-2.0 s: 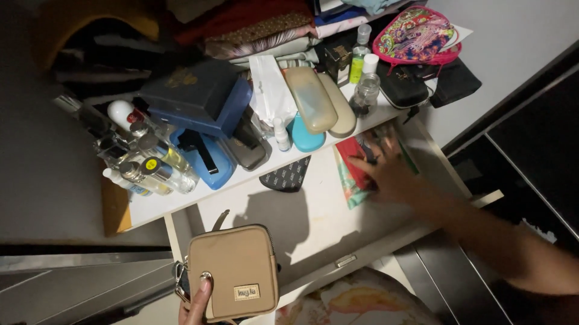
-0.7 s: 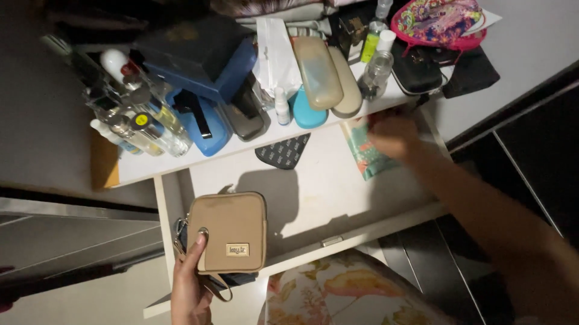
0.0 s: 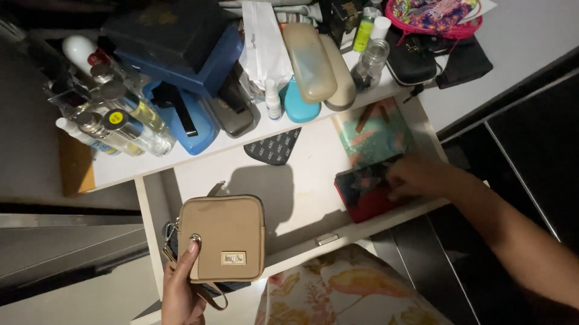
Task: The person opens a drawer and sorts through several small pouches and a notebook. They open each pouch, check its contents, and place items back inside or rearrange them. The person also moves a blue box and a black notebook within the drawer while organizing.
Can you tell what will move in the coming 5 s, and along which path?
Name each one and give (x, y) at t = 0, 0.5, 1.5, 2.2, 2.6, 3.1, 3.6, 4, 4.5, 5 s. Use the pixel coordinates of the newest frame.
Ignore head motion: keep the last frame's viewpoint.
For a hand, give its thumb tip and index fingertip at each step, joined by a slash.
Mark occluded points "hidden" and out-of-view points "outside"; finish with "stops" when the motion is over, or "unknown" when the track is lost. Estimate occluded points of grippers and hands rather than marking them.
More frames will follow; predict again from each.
tan zip pouch with wrist strap: (222, 238) (216, 233) (383, 170) (401, 172) (403, 161) (355, 199) (353, 219) (352, 223) (316, 187) (319, 200)
red and black floral wallet: (369, 190) (387, 181) (409, 184) stops
dark gray cloth: (222, 286) (215, 285) (342, 209) (334, 214) (293, 217) (256, 208) stops
left hand: (194, 242)/(201, 230) (191, 239)/(193, 226) (368, 180)/(353, 179) (388, 181)/(362, 170) (351, 187)/(322, 157) (348, 210)/(331, 192) (338, 217)/(336, 194) (334, 216)/(338, 198) (300, 188)/(314, 177) (330, 195)/(317, 171)
right hand: (396, 200)/(400, 189) (373, 159)/(384, 165) (412, 145)/(393, 136) (405, 162)/(386, 151) (418, 146)/(410, 142) (386, 198)/(370, 169) (390, 169)/(374, 169) (366, 175)/(353, 173) (351, 236)/(348, 232) (348, 251)/(349, 252)

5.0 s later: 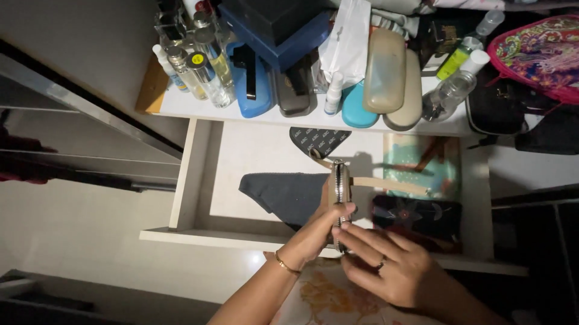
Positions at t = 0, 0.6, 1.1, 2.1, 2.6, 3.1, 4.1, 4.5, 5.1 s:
tan zip pouch with wrist strap: (340, 203) (342, 196) (372, 231) (285, 218) (250, 218) (252, 221) (435, 224) (431, 221) (434, 217)
left hand: (354, 203)/(351, 177) (336, 195)/(320, 159) (369, 239)/(361, 166) (279, 212)/(280, 186) (242, 210)/(250, 195) (246, 215)/(256, 197) (280, 208)/(284, 199) (287, 205)/(288, 192) (284, 207)/(284, 196)
right hand: (347, 262)/(347, 263) (367, 248)/(365, 230) (431, 190)/(429, 187) (331, 228)/(320, 226) (282, 205)/(287, 204) (269, 203)/(273, 210) (452, 212)/(439, 192) (442, 231)/(425, 183) (337, 161)/(356, 143)

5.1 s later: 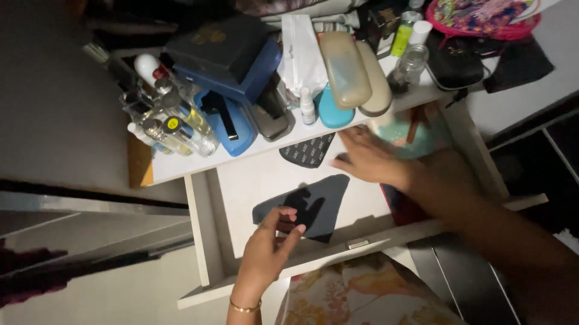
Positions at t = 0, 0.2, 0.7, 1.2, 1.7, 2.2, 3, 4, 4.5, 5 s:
black zip pouch with ABC print: (307, 151) (300, 151) (312, 206) (302, 238) (297, 238) (310, 235) (293, 209) (287, 206) stops
left hand: (300, 227)/(296, 216) (298, 230)/(295, 217) (277, 202)/(298, 199) (315, 245)/(285, 186) (297, 225)/(283, 188) (304, 212)/(310, 199) (284, 224)/(274, 185) (289, 225)/(245, 194) (287, 227)/(250, 192) (288, 218)/(248, 198)
right hand: (331, 163)/(342, 140) (298, 173)/(307, 128) (323, 244)/(309, 174) (312, 213)/(298, 200) (309, 227)/(302, 224) (319, 237)/(310, 234) (341, 243)/(333, 232) (334, 222)/(329, 220) (334, 221)/(330, 219) (334, 216)/(331, 211)

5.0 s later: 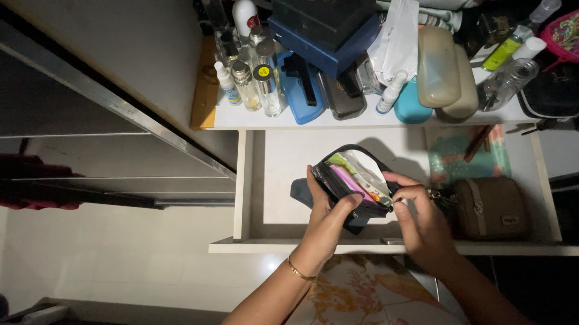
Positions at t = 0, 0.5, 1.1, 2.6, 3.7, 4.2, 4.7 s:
black zip pouch with ABC print: (353, 182) (353, 189) (352, 198) (331, 195) (406, 225) (441, 195) (463, 152)
left hand: (355, 194)/(305, 168) (346, 211)/(316, 165) (354, 202)/(317, 165) (322, 174)/(324, 166) (439, 262)/(422, 181) (436, 187)/(427, 174) (460, 138)/(446, 135)
right hand: (399, 206)/(393, 201) (399, 213)/(373, 194) (386, 226)/(374, 205) (361, 243)/(355, 232) (423, 197)/(420, 198) (495, 187)/(486, 189) (570, 169)/(575, 161)

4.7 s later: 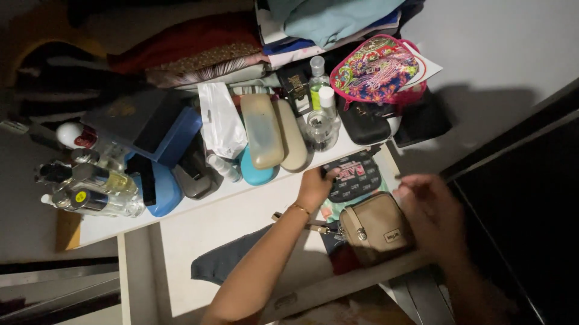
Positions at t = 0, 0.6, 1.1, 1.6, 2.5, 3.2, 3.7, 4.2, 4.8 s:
multicolor floral pouch with pink trim: (377, 70) (375, 59) (421, 94) (334, 216) (264, 247) (246, 235) stops
pink patterned zip pouch: (404, 93) (404, 93) (404, 93) (404, 93) (384, 78) (232, 297) (180, 288) (152, 305) outside
white card with round red logo: (426, 70) (426, 70) (426, 70) (426, 70) (397, 66) (280, 270) (253, 276) (226, 303) (197, 313)
left hand: (339, 169)/(331, 167) (357, 195)/(353, 172) (360, 215)/(370, 193) (316, 232)/(319, 215) (251, 250)/(236, 231) (258, 260)/(264, 260) (207, 265)/(209, 249) (209, 290)/(216, 273) (172, 282)/(184, 252)
right hand: (403, 191)/(405, 182) (379, 85)/(372, 70) (441, 126)/(448, 110) (331, 228)/(342, 198) (404, 90)/(407, 76) (300, 256)/(303, 253) (270, 276)/(260, 257) (246, 286)/(244, 282) (195, 309)/(200, 303)

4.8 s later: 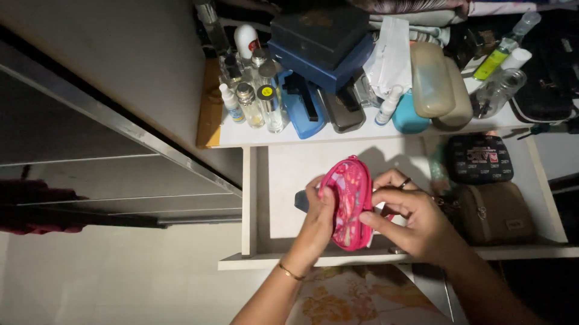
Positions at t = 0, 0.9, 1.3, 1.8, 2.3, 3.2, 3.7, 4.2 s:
pink patterned zip pouch: (347, 204) (348, 201) (340, 203) (331, 203) (324, 200) (328, 200) (333, 203) (335, 198)
white card with round red logo: (394, 215) (378, 178) (357, 181) (361, 182) (352, 183) (345, 192) (356, 191) (357, 184)
left hand: (333, 192)/(326, 174) (329, 215)/(322, 169) (331, 209)/(333, 193) (309, 213)/(309, 205) (317, 209)/(321, 199) (330, 224)/(305, 170) (332, 231)/(311, 174) (338, 221)/(312, 174)
right hand: (363, 218)/(364, 216) (376, 191)/(389, 188) (347, 219)/(363, 188) (366, 202)/(367, 183) (345, 209)/(355, 185) (358, 201)/(340, 196) (358, 192)/(366, 189) (363, 190)/(365, 185)

